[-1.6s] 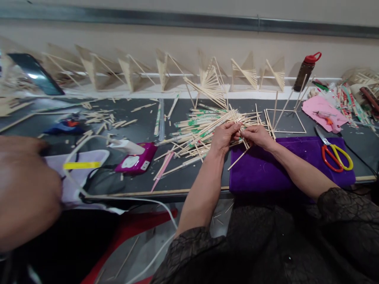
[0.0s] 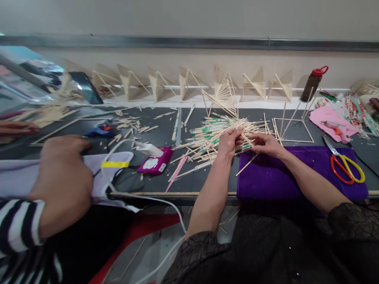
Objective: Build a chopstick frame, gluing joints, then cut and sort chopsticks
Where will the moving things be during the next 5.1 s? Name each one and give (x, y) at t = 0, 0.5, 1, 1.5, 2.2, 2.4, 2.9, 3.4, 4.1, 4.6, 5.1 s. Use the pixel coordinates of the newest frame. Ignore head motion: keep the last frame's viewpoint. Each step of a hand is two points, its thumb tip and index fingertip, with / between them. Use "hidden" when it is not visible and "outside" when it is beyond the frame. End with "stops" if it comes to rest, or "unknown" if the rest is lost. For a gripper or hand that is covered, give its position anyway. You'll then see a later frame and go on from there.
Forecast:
long bare wooden chopstick: (241, 134) (239, 133) hidden hidden hidden hidden (237, 141) (256, 128) (262, 135) (260, 133) (251, 128)
left hand: (245, 127)/(242, 131) (242, 125)/(242, 129) (252, 141)/(252, 138) (247, 129)/(245, 133) (243, 128)/(239, 132) (243, 129)/(239, 132) (246, 130)/(243, 132) (262, 140)/(259, 143) (264, 147)/(264, 151) (262, 149)/(264, 150) (259, 138)/(256, 142)
right hand: (251, 150)/(247, 140) (256, 139)/(258, 140) (257, 137)/(259, 139) (252, 154)/(250, 154) (250, 156)/(249, 157) (251, 157)/(249, 158) (251, 146)/(248, 146) (258, 134)/(260, 135) (263, 143)/(261, 142) (256, 142)/(257, 143) (300, 139)/(297, 139)

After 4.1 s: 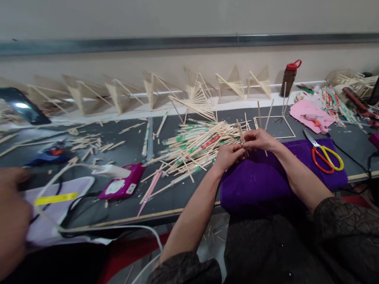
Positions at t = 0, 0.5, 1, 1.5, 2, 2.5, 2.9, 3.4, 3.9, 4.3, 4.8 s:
long bare wooden chopstick: (242, 137) (239, 136) (229, 131) (230, 132) (232, 132) (233, 132) (231, 131) (223, 130) (217, 127) stops
left hand: (246, 150)/(247, 154) (244, 152)/(246, 153) (239, 141)/(237, 145) (239, 142)/(237, 146) (240, 143)/(238, 147) (242, 143)/(239, 148) (240, 143)/(239, 147) (234, 141)/(235, 143) (229, 138)/(229, 141) stops
right hand: (243, 146)/(242, 145) (237, 146)/(238, 147) (283, 136)/(280, 136) (277, 137)/(275, 138) (276, 132)/(275, 134) (257, 140)/(261, 141) (243, 140)/(245, 139) (252, 137)/(250, 139) (253, 133)/(251, 136) (245, 141)/(242, 142) (252, 134)/(249, 133)

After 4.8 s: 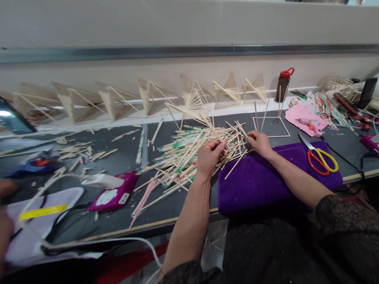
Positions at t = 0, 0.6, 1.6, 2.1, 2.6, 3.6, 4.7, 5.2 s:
long bare wooden chopstick: (215, 133) (216, 133) (218, 134) (219, 134) (220, 131) (214, 132) (227, 131) (232, 133)
short cut chopstick piece: hidden hidden hidden hidden (247, 141) (234, 125) (229, 130) (233, 131)
left hand: (227, 143)/(227, 146) (228, 143)/(228, 147) (229, 144)/(228, 148) (229, 144)/(229, 148) (230, 144)/(231, 148) (228, 142)/(227, 148) (233, 143)/(232, 149) (236, 147)/(234, 149)
right hand: (249, 138)/(246, 138) (251, 139)/(249, 135) (249, 147)/(246, 139) (236, 146)/(234, 148) (250, 133)/(247, 131) (230, 129)/(232, 130) (233, 134)/(233, 137) (230, 142)/(233, 145)

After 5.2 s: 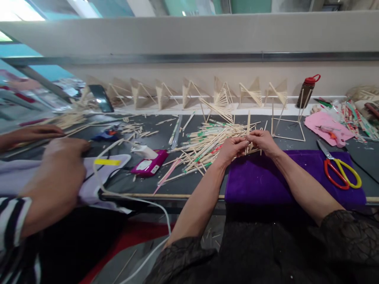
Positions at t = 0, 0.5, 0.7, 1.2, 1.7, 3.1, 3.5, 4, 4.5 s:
short cut chopstick piece: (250, 126) (255, 132) (249, 126) (254, 132) (245, 134) (248, 132) hidden hidden hidden
left hand: (250, 142)/(248, 145) (248, 138)/(246, 142) (249, 139)/(248, 145) (184, 179)/(188, 174) (194, 162)/(194, 155) (231, 152)/(233, 146) (173, 176)/(178, 169) (187, 177)/(189, 177) (167, 180)/(165, 177)
right hand: (245, 136)/(248, 140) (254, 135)/(255, 138) (249, 130)/(249, 136) (250, 133)/(252, 137) (244, 140)/(248, 144) (245, 143)/(248, 146) (247, 145)/(250, 146) stops

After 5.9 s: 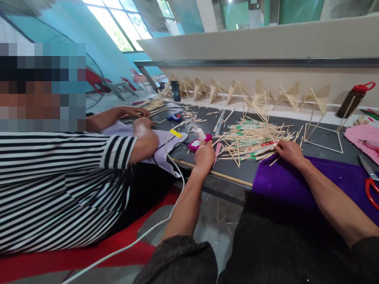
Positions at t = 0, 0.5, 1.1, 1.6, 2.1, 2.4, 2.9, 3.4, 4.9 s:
single pale chopstick: (217, 140) (222, 140) (224, 138) (248, 133) hidden hidden hidden hidden hidden
bunch of wrapped and bare chopsticks: hidden hidden hidden hidden hidden hidden hidden (254, 128) (275, 119)
left hand: (212, 145)/(213, 142) (216, 144)/(217, 145) (219, 142)/(218, 145) (237, 138)/(236, 139) (260, 141)/(259, 143) (263, 140)/(261, 140) (256, 132)/(255, 134) (255, 127)/(253, 130) (280, 119)/(279, 119)
right hand: (277, 146)/(278, 148) (276, 146)/(277, 148) (276, 146)/(277, 148) (278, 142)/(278, 145) (280, 139)/(280, 143) (279, 141)/(279, 145) (279, 141)/(279, 144) (279, 141)/(279, 144) (289, 117)/(290, 121)

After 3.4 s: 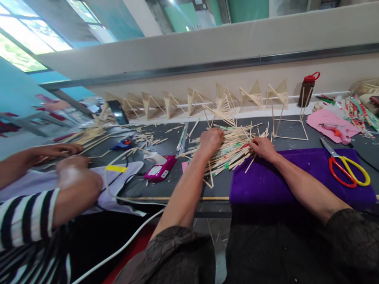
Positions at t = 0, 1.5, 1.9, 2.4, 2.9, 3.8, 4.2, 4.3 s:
bunch of wrapped and bare chopsticks: (222, 136) (239, 123) (246, 132) (249, 135) (248, 138) hidden hidden hidden
left hand: (222, 135)/(222, 138) (243, 123)/(243, 122) (248, 127)/(248, 125) (253, 131)/(252, 130) (252, 130)/(248, 131) (229, 126)/(229, 129) (223, 130)/(226, 129) (223, 132)/(225, 127)
right hand: (250, 143)/(251, 147) (251, 118)/(253, 123) (250, 126)/(254, 130) (248, 131)/(255, 136) (249, 133)/(255, 136) (253, 128)/(257, 133) stops

